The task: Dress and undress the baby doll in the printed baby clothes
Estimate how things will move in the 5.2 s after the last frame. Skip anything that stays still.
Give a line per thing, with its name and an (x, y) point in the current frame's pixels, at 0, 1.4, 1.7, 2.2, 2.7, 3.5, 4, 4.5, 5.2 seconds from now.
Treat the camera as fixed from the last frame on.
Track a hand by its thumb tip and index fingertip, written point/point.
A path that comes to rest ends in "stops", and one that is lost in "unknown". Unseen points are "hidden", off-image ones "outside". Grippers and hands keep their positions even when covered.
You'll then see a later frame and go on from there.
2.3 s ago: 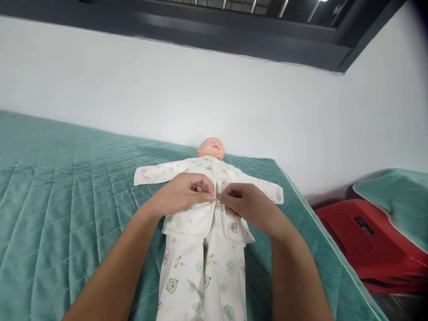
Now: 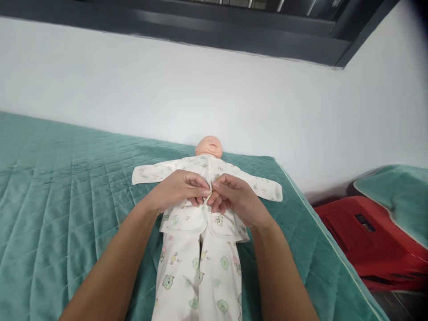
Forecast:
white printed baby jacket: (207, 203) (206, 201) (206, 199) (206, 192) (204, 190) (205, 191) (204, 188) (204, 196) (204, 196)
left hand: (211, 192)/(209, 192) (203, 198)/(209, 185) (203, 196)/(206, 190) (171, 172)/(172, 161) (139, 182)/(140, 169) (128, 177)/(136, 167) unknown
right hand: (214, 180)/(216, 190) (209, 190)/(214, 194) (231, 172)/(232, 178) (233, 176)/(233, 167) (273, 198)/(272, 189) (273, 198)/(273, 190) (282, 199)/(279, 191) (265, 231)/(264, 217) outside

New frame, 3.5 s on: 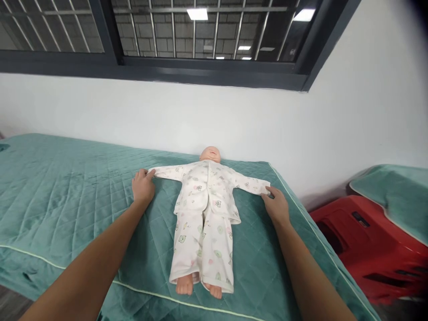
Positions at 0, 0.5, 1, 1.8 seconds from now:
right hand: (264, 193)/(265, 187) (270, 193)/(269, 188) (254, 215)/(253, 205) (196, 276)/(191, 270)

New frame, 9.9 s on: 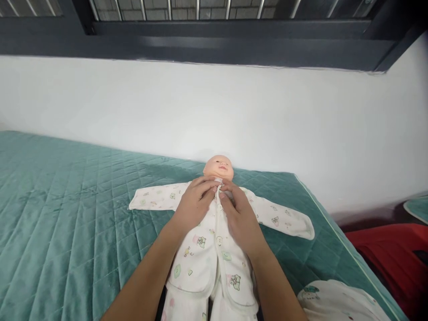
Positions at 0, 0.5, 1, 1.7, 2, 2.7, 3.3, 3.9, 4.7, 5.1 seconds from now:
left hand: (214, 188)/(225, 184) (216, 191)/(223, 189) (219, 209)/(225, 206) (221, 213)/(225, 207) (225, 216)/(228, 212) (214, 247)/(220, 240) (215, 248)/(219, 240) (219, 247)/(217, 240) (217, 242)/(219, 238) (218, 231)/(217, 228)
right hand: (223, 193)/(219, 187) (224, 194)/(220, 186) (233, 212)/(229, 204) (229, 216)/(222, 210) (236, 213)/(234, 209) (223, 239)/(226, 203) (220, 238)/(225, 204) (225, 225)/(224, 205) (215, 230)/(223, 229) (224, 226)/(228, 226)

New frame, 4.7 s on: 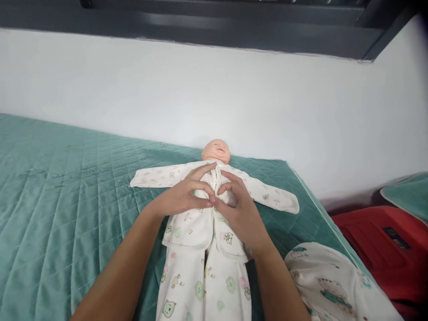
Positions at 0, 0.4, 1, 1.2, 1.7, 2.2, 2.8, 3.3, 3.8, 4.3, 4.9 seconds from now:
white printed baby jacket: (213, 210) (213, 207) (213, 208) (213, 207) (200, 202) (185, 204) (173, 210) (171, 210) (167, 205) stops
left hand: (215, 205)/(216, 205) (216, 197)/(215, 196) (215, 186)/(214, 184) (213, 180)/(209, 182) (193, 164)/(190, 170) (194, 167)/(192, 164) (188, 171)/(188, 163) (173, 168)/(178, 162) (168, 169)/(173, 164) stops
right hand: (213, 198)/(220, 197) (222, 195)/(225, 194) (227, 193)/(216, 185) (223, 190)/(220, 189) (229, 193)/(233, 187) (239, 194)/(238, 195) (245, 185)/(243, 177) (251, 189)/(247, 177) (254, 185)/(249, 177) (260, 180)/(251, 176) (175, 175)/(173, 172)

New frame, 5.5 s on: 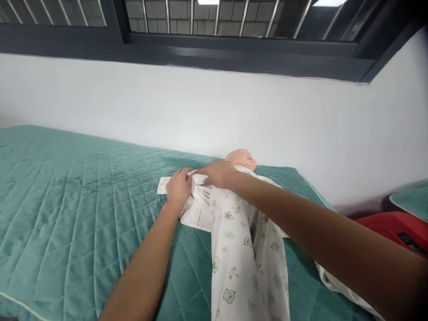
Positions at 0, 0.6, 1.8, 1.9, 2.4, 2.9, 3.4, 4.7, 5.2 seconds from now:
white printed baby jacket: (197, 205) (200, 207) (272, 214) (273, 213) (274, 216) stops
baby doll: (241, 227) (245, 231) (241, 220) (244, 220) (241, 226) (236, 219) (234, 222) (239, 215) (231, 212)
left hand: (189, 176)/(193, 171) (187, 180)/(192, 171) (211, 181)/(217, 171) (227, 179)/(233, 172) (273, 192)/(269, 193) (262, 188)/(264, 186) (268, 181)/(265, 181) (245, 173)/(240, 172) (212, 175)/(208, 180)
right hand: (203, 182)/(198, 177) (206, 180)/(203, 176) (275, 190)/(269, 185) (275, 190)/(269, 186) (283, 193)/(278, 187) (291, 194)/(285, 190) (292, 195)/(286, 191) (296, 190)/(297, 184) (289, 192)/(287, 191)

